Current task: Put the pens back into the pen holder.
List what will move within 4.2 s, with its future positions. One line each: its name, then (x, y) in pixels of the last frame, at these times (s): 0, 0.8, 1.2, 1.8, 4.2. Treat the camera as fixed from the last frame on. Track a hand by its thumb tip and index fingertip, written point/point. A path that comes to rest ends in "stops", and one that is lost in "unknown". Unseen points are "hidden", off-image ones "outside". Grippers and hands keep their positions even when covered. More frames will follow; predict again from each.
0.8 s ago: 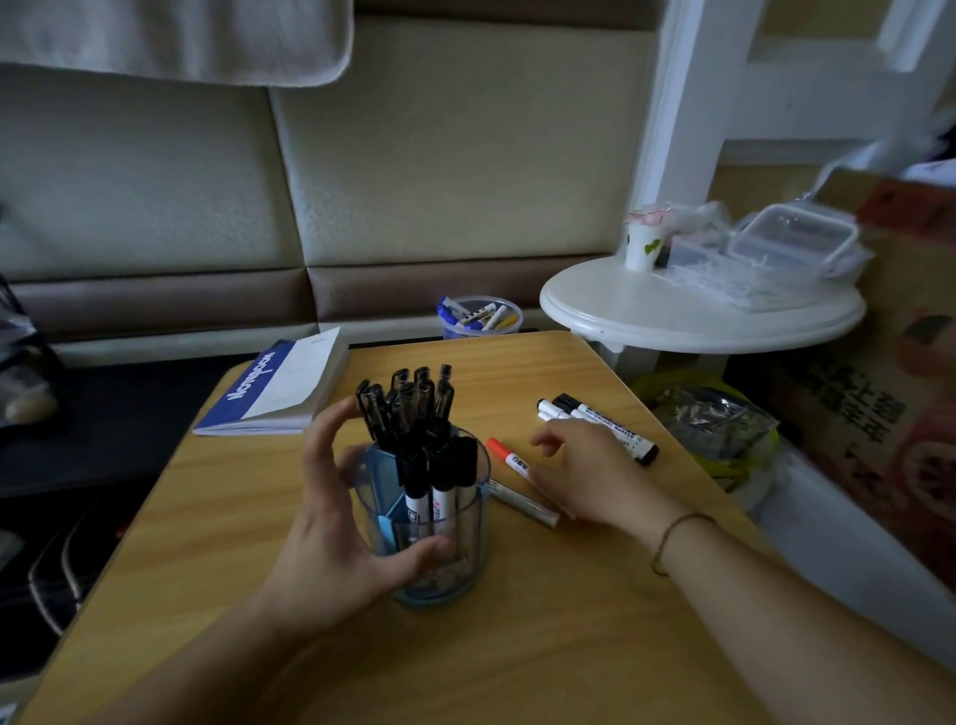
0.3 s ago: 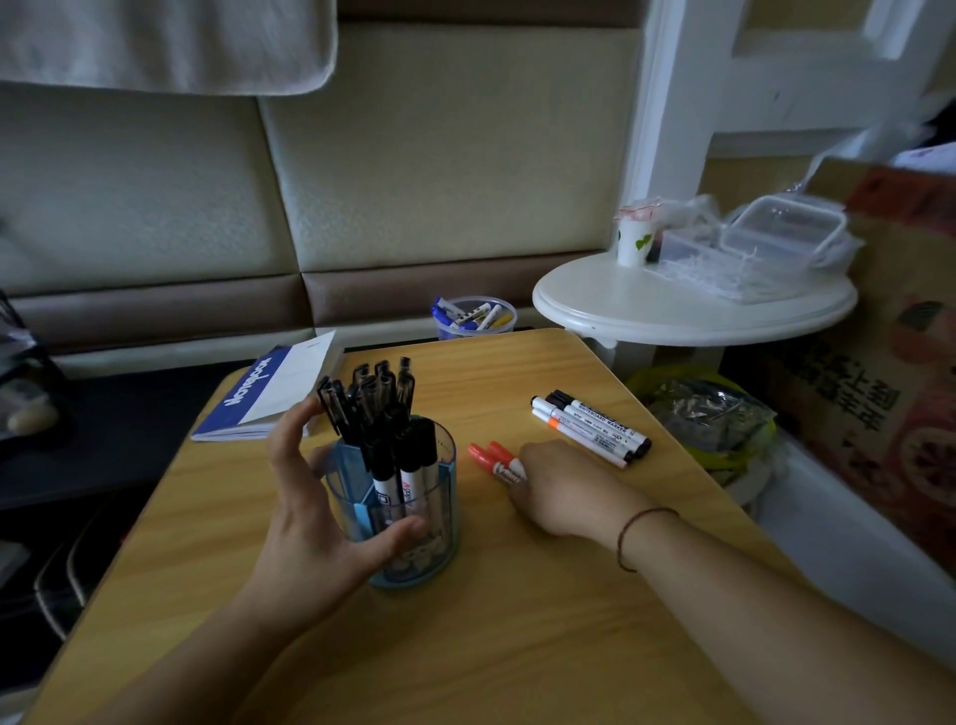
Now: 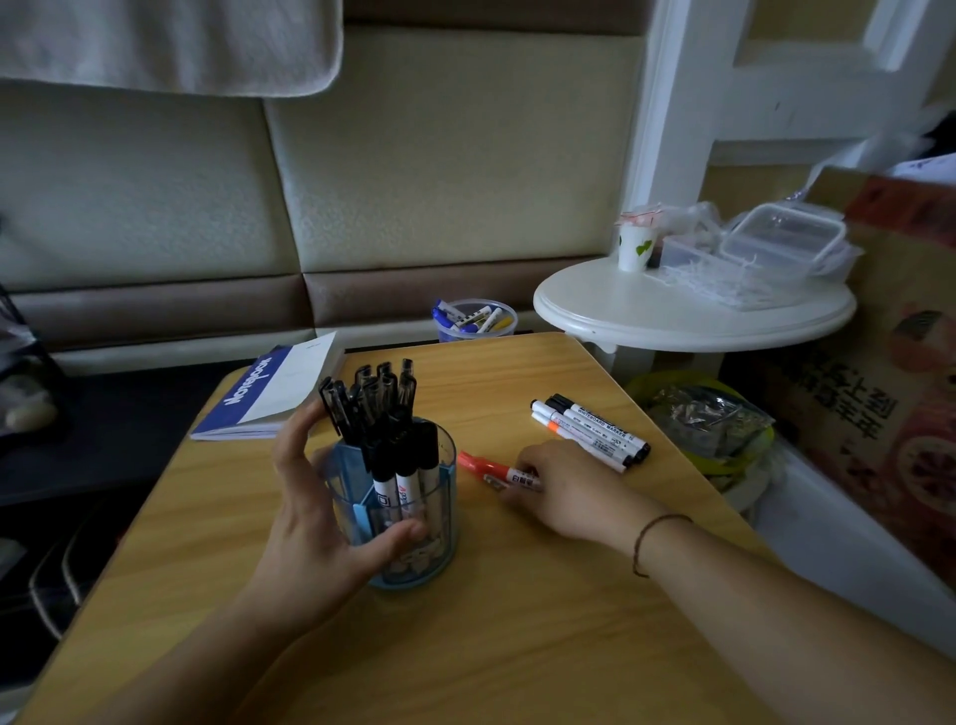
bunch of red-capped markers: (508, 477) (498, 477) (525, 479) (562, 589) (860, 542)
left hand: (423, 530)/(333, 393) (418, 532)/(328, 398) (415, 533)/(326, 401) (564, 648)/(579, 550) (869, 692)/(885, 659)
right hand: (498, 486)/(514, 485) (484, 491)/(494, 470) (535, 492)/(521, 478) (546, 627)/(522, 558) (837, 556)/(823, 519)

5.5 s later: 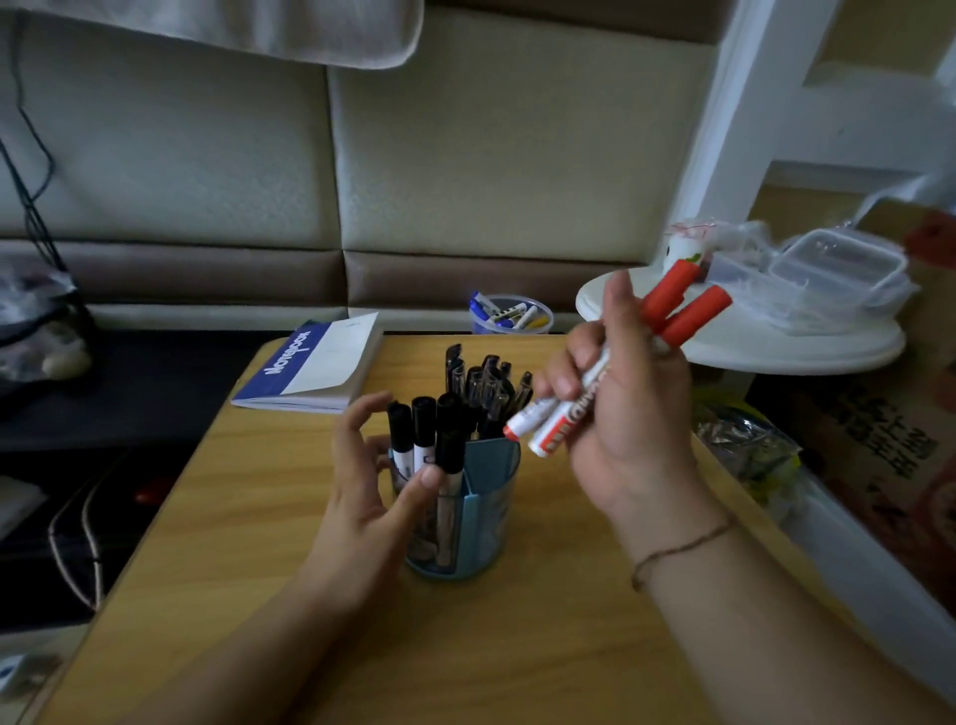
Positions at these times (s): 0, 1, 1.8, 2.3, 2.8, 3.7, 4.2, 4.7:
blue translucent pen holder: (456, 508) (451, 505) (454, 508) (445, 511) (447, 505) (512, 346) (511, 336) (511, 336)
bunch of red-capped markers: (612, 362) (435, 385) stops
bunch of black and white markers: hidden (615, 423) (654, 380) (538, 399) (531, 299) stops
blue and white notebook: (312, 363) (312, 363) (312, 363) (312, 363) (312, 363) (317, 359) (379, 368) (401, 358)
left hand: (437, 472)/(389, 395) (379, 445)/(373, 394) (427, 488)/(384, 406) (429, 490)/(384, 409) (385, 461)/(387, 407) (356, 406)/(331, 368) (373, 405)/(393, 370) (382, 385)/(382, 362)
right hand: (609, 286)/(598, 331) (595, 448)/(613, 426) (626, 295)/(629, 332) (463, 363)/(494, 365) (422, 557)/(520, 401) (489, 350)/(544, 307) (404, 415)/(397, 374) (444, 388)/(455, 380)

